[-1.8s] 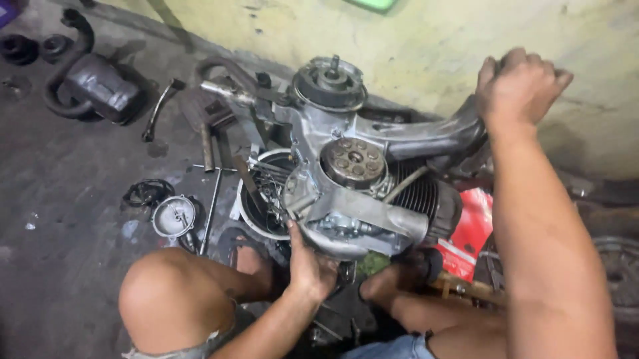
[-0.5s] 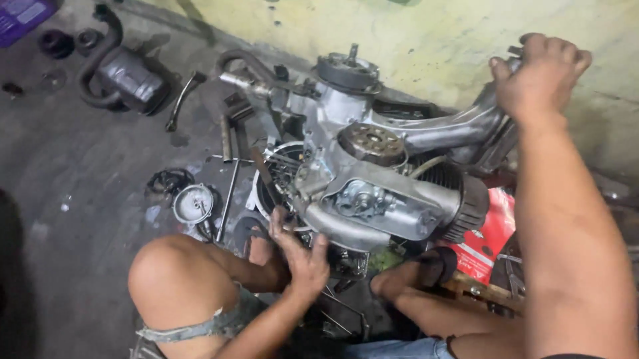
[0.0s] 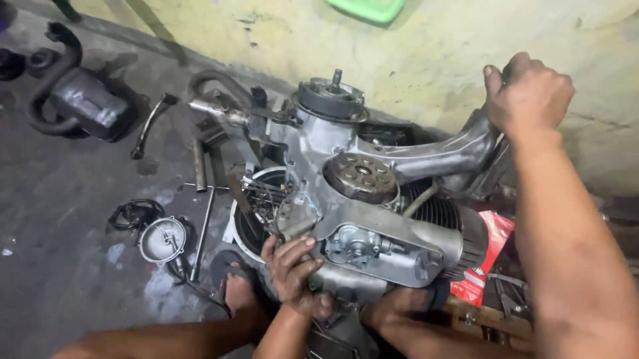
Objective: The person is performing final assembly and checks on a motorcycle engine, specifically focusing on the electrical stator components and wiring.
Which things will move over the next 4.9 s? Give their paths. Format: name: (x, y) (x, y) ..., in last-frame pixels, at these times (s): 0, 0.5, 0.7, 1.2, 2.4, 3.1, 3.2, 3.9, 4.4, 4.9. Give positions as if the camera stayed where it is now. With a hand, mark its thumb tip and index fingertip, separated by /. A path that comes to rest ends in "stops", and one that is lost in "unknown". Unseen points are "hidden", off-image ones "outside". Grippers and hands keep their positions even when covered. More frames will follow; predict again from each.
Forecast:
silver scooter engine: (357, 199) (358, 168) (363, 167) (382, 156) (384, 181) (370, 171) (370, 180) (364, 188) (358, 196) (372, 231)
left hand: (330, 294)/(323, 262) (312, 267)/(308, 268) (318, 258)/(312, 263) (357, 189)/(358, 201) (422, 250)/(358, 155) (288, 178)/(280, 161) (296, 184)/(298, 149) (298, 174)/(295, 154) (302, 179)/(298, 159) (342, 260)/(344, 248)
right hand: (493, 69)/(518, 77) (490, 59)/(507, 68) (486, 55)/(501, 63) (468, 75)/(480, 80) (455, 135)/(447, 142) (353, 197)/(397, 169) (337, 197)/(395, 179) (327, 198)/(401, 189) (332, 199)/(405, 177) (334, 259)/(340, 254)

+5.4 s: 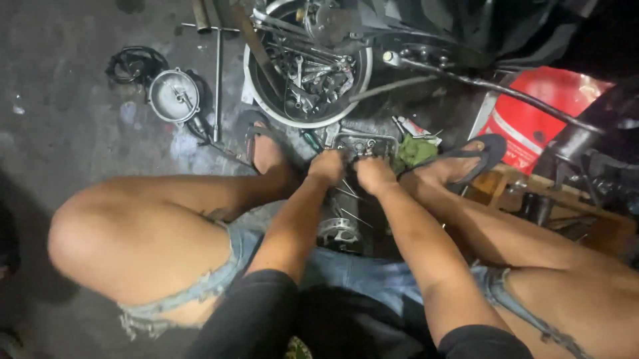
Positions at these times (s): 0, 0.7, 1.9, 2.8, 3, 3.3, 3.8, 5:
clear plastic tray of nuts and bolts: (365, 150) (362, 159) (359, 279) stops

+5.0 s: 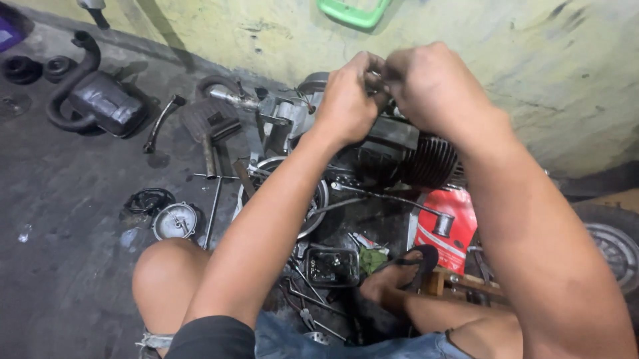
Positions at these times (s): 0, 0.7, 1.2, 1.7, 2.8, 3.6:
left hand: (380, 98)/(382, 73) (387, 98)/(387, 82) (386, 91)/(382, 86) (381, 92)/(382, 53) (386, 95)/(383, 57) (375, 93)/(375, 57)

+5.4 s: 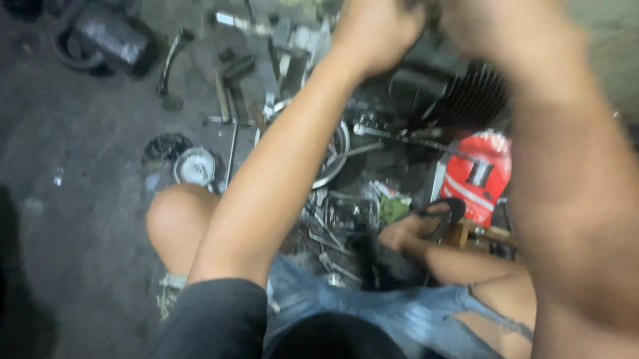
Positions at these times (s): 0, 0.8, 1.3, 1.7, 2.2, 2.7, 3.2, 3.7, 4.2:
clear plastic tray of nuts and bolts: (351, 214) (351, 214) (351, 214) (351, 214) (351, 214) (343, 227) (355, 223) (355, 220) (352, 217)
right hand: (432, 28)/(433, 16) (424, 6)/(437, 1) outside/(430, 4) (426, 2)/(432, 10) (386, 33)/(405, 45) (354, 220)/(356, 216) (352, 243)/(350, 237) (357, 237)/(354, 232) (349, 227)/(350, 235)

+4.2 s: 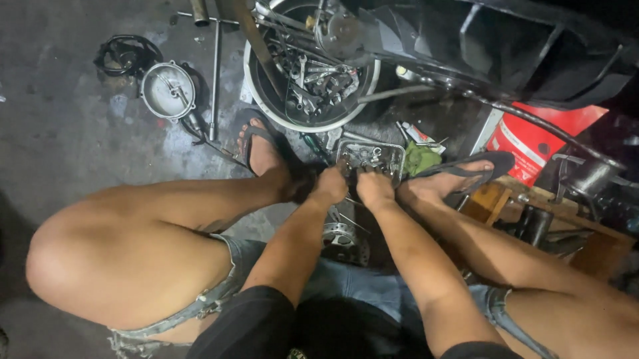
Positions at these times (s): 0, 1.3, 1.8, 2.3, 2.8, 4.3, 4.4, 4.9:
left hand: (345, 184)/(342, 172) (342, 181)/(339, 162) (341, 179)/(337, 160) (342, 185)/(341, 164) (341, 185)/(340, 163) (346, 175)/(350, 151) stops
right hand: (365, 176)/(364, 183) (397, 166)/(393, 152) (391, 161)/(392, 148) (384, 172)/(380, 156) (400, 165)/(398, 160) (396, 178)/(392, 169) (394, 177)/(392, 168) (388, 184)/(390, 173)

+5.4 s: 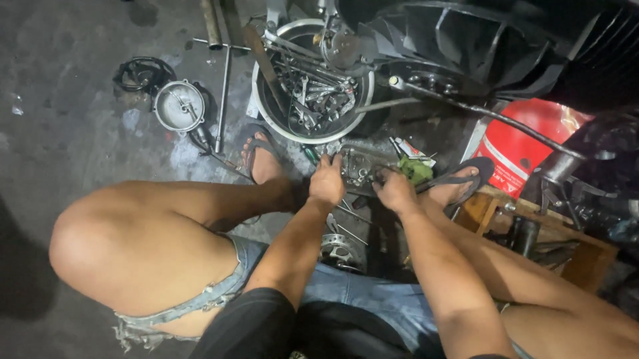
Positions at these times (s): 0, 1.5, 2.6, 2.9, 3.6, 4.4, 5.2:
clear plastic tray of nuts and bolts: (365, 171) (373, 174) (394, 163) (388, 173) (362, 180) (358, 165) (351, 175)
left hand: (334, 180)/(339, 156) (341, 178)/(339, 156) (363, 158)/(362, 150) (351, 168)/(352, 158) (330, 175)/(331, 167) (331, 160)/(329, 157) (321, 168)/(321, 164)
right hand: (376, 185)/(381, 177) (386, 190)/(390, 183) (405, 177)/(410, 170) (398, 181)/(404, 174) (378, 192)/(382, 183) (380, 169)/(384, 165) (384, 150)/(393, 146)

